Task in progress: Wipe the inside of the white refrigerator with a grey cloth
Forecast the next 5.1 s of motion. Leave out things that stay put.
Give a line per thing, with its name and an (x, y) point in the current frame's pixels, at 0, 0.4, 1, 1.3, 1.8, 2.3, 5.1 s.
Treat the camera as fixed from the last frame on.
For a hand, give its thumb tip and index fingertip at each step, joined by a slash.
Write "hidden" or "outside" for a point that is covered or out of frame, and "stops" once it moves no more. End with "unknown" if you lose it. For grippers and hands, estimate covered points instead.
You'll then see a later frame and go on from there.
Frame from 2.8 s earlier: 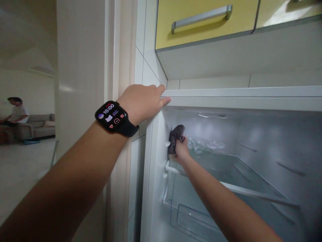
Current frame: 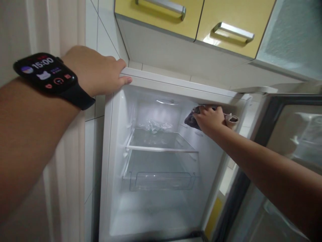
grey cloth: (204, 116) (218, 143) (212, 129) (207, 126) (200, 130) (201, 142) (133, 204)
right hand: (197, 118)/(196, 121) (213, 142)/(210, 142) (207, 130)/(205, 131) (201, 127)/(200, 127) (194, 129)/(194, 129) (196, 142)/(195, 143) (139, 206)/(136, 201)

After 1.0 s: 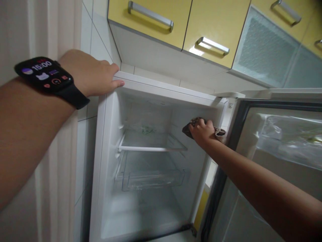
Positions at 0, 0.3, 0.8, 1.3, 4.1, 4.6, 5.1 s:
grey cloth: (197, 128) (194, 125) (188, 129) (188, 140) (125, 205) (141, 207) (108, 221)
right hand: (193, 129)/(192, 130) (188, 126)/(187, 126) (183, 129)/(183, 129) (184, 140)/(183, 142) (131, 206)/(128, 201) (144, 204)/(143, 198) (114, 210)/(113, 201)

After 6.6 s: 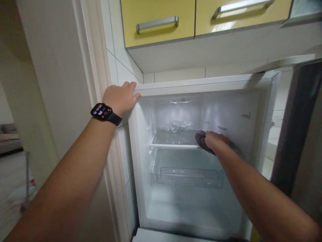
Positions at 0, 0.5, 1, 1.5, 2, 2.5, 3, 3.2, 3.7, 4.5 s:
grey cloth: (163, 144) (167, 144) (176, 145) (202, 144) (211, 78) (191, 79) (192, 75) (146, 79) (136, 155) (136, 158)
left hand: (141, 95)/(135, 86) (141, 95)/(136, 85) (143, 95)/(135, 86) (143, 94)/(135, 85) (141, 95)/(136, 85) (141, 95)/(136, 87) (122, 86)/(129, 66) (100, 81)/(102, 61) (107, 90)/(105, 70) (98, 88)/(105, 72)

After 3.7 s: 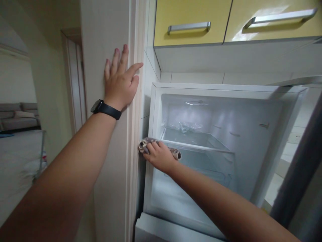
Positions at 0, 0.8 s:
left hand: (145, 84)/(145, 67) (135, 81)/(144, 68)

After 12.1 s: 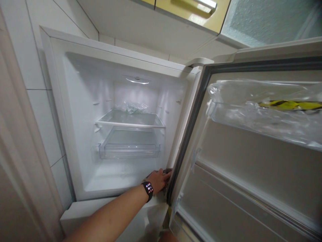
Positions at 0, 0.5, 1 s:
grey cloth: (165, 176) (158, 188) (122, 191)
left hand: (164, 183)/(172, 180) (158, 196)/(163, 192) (120, 201)/(127, 194)

